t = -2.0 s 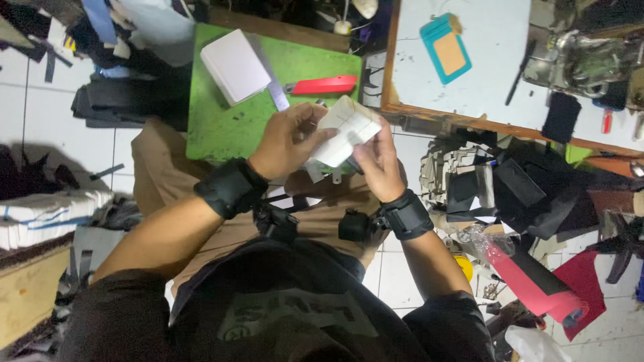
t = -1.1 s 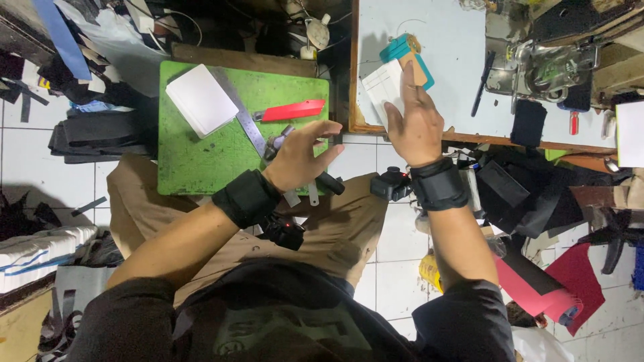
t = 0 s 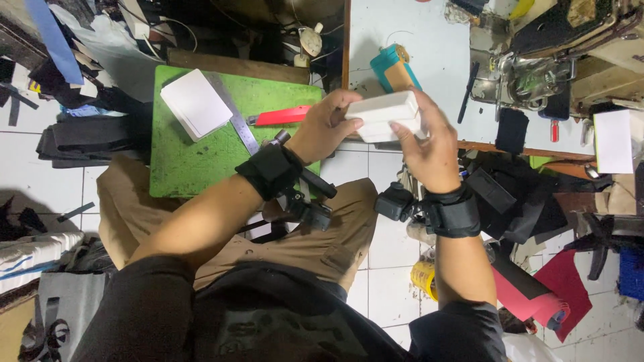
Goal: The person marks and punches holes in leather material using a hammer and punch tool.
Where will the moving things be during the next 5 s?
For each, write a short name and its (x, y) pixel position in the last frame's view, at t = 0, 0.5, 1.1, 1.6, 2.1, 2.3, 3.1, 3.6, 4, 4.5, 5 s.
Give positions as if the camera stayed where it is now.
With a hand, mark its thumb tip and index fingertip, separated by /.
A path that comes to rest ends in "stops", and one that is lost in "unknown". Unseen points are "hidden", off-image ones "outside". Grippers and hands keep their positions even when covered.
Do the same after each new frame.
rubber-banded stack of white cards: (384, 117) (386, 99) (389, 100) (379, 115) (377, 103) (383, 96) (393, 105) (393, 105) (395, 107) (391, 104) (411, 111)
left hand: (358, 123)/(360, 102) (340, 143)/(336, 118) (334, 147)/(332, 126) (359, 124)/(354, 76) (358, 111)/(352, 80) (347, 120)/(343, 92) (363, 102)/(367, 75) (372, 97)/(399, 73) (379, 91)/(396, 76) (373, 110)/(373, 56) (385, 113)/(386, 103)
right hand: (394, 125)/(411, 88) (391, 105)/(407, 65) (394, 101)/(409, 64) (379, 121)/(388, 79) (383, 113)/(398, 72) (388, 108)/(401, 69) (390, 129)/(421, 91) (400, 126)/(417, 99) (406, 123)/(420, 101) (403, 117)/(413, 100) (404, 120)/(445, 86)

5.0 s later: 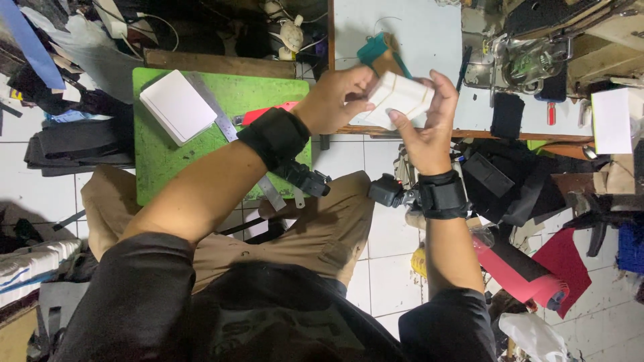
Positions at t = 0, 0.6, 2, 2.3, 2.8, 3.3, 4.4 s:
rubber-banded stack of white cards: (397, 102) (388, 102) (371, 91) (371, 87) (366, 87) (368, 109) (278, 157)
left hand: (371, 104)/(372, 93) (355, 107)/(360, 76) (309, 139)/(311, 115) (310, 145)/(311, 120) (310, 150)/(309, 128) (330, 160)/(320, 116) (250, 172)/(248, 154)
right hand: (390, 111)/(431, 73) (392, 108)/(408, 77) (373, 105)/(385, 54) (373, 99)/(385, 55) (371, 101)/(377, 57) (366, 120)/(381, 94) (295, 161)/(300, 138)

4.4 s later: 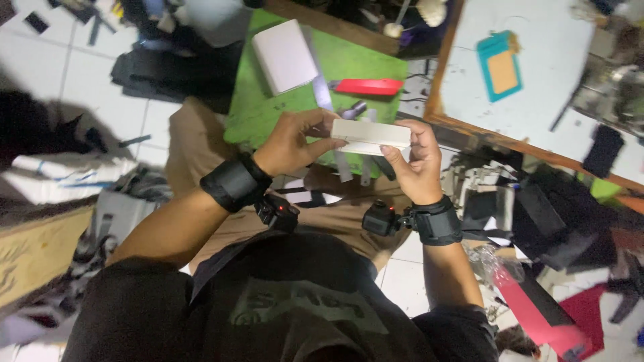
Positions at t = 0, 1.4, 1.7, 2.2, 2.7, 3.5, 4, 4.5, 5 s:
rubber-banded stack of white cards: (370, 138) (494, 117) (494, 115) (417, 137) (354, 144) (339, 124) (313, 101) (320, 135) (313, 135)
left hand: (340, 144)/(343, 125) (401, 148)/(404, 125) (399, 146)/(403, 124) (379, 146)/(384, 120) (323, 146)/(336, 124) (317, 128)/(308, 102) (315, 116)/(310, 92) (302, 143)/(311, 125) (299, 138)/(310, 119)
right hand: (383, 146)/(396, 125) (499, 121)/(537, 87) (498, 121)/(544, 92) (422, 151)/(442, 135) (361, 156)/(364, 133) (343, 139)/(352, 119) (298, 153)/(316, 111) (325, 147)/(331, 121) (326, 146)/(328, 126)

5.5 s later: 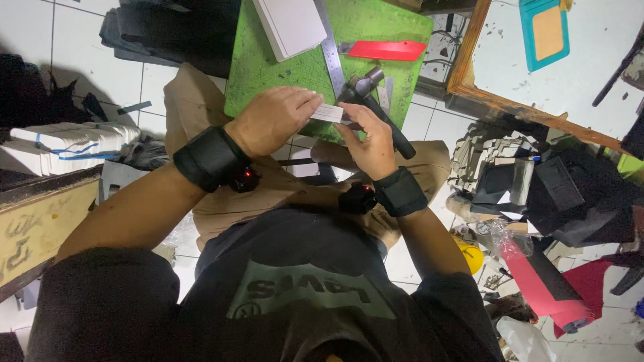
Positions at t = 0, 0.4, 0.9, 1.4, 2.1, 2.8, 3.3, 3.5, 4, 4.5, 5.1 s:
rubber-banded stack of white cards: (322, 113) (322, 109) (323, 109) (322, 111) (323, 113) (332, 105) (335, 106) stops
thin metal cutter blade: (382, 98) (382, 98) (382, 98) hidden hidden (351, 119) stops
left hand: (308, 120)/(320, 95) (310, 118)/(317, 97) (314, 122)/(320, 97) (310, 122)/(319, 102) (312, 121)/(317, 105) (327, 117)/(328, 95) (331, 118)/(332, 99) stops
right hand: (337, 125)/(341, 103) (369, 112)/(375, 102) (339, 139)/(343, 102) (376, 112)/(378, 99) (379, 103)/(390, 103) (354, 127)/(358, 134) (346, 126)/(350, 131) (345, 126)/(349, 129) (346, 127)/(351, 135) stops

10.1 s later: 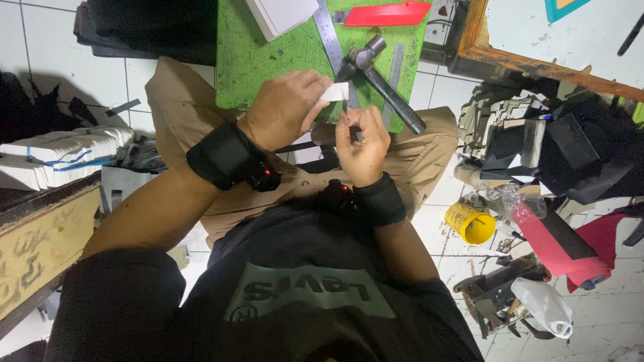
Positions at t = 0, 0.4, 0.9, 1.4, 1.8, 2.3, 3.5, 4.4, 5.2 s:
thin metal cutter blade: (345, 104) (345, 103) (346, 103) (347, 103) (348, 103) (348, 103) (343, 103) (342, 102) (357, 98)
right hand: (342, 114)/(348, 120) (343, 114)/(346, 118) (343, 113)/(348, 120) (346, 112)/(351, 118) (346, 114)/(352, 119) (346, 116)/(352, 115) (341, 113)/(347, 119) (341, 113)/(345, 119) (359, 109)/(362, 111)

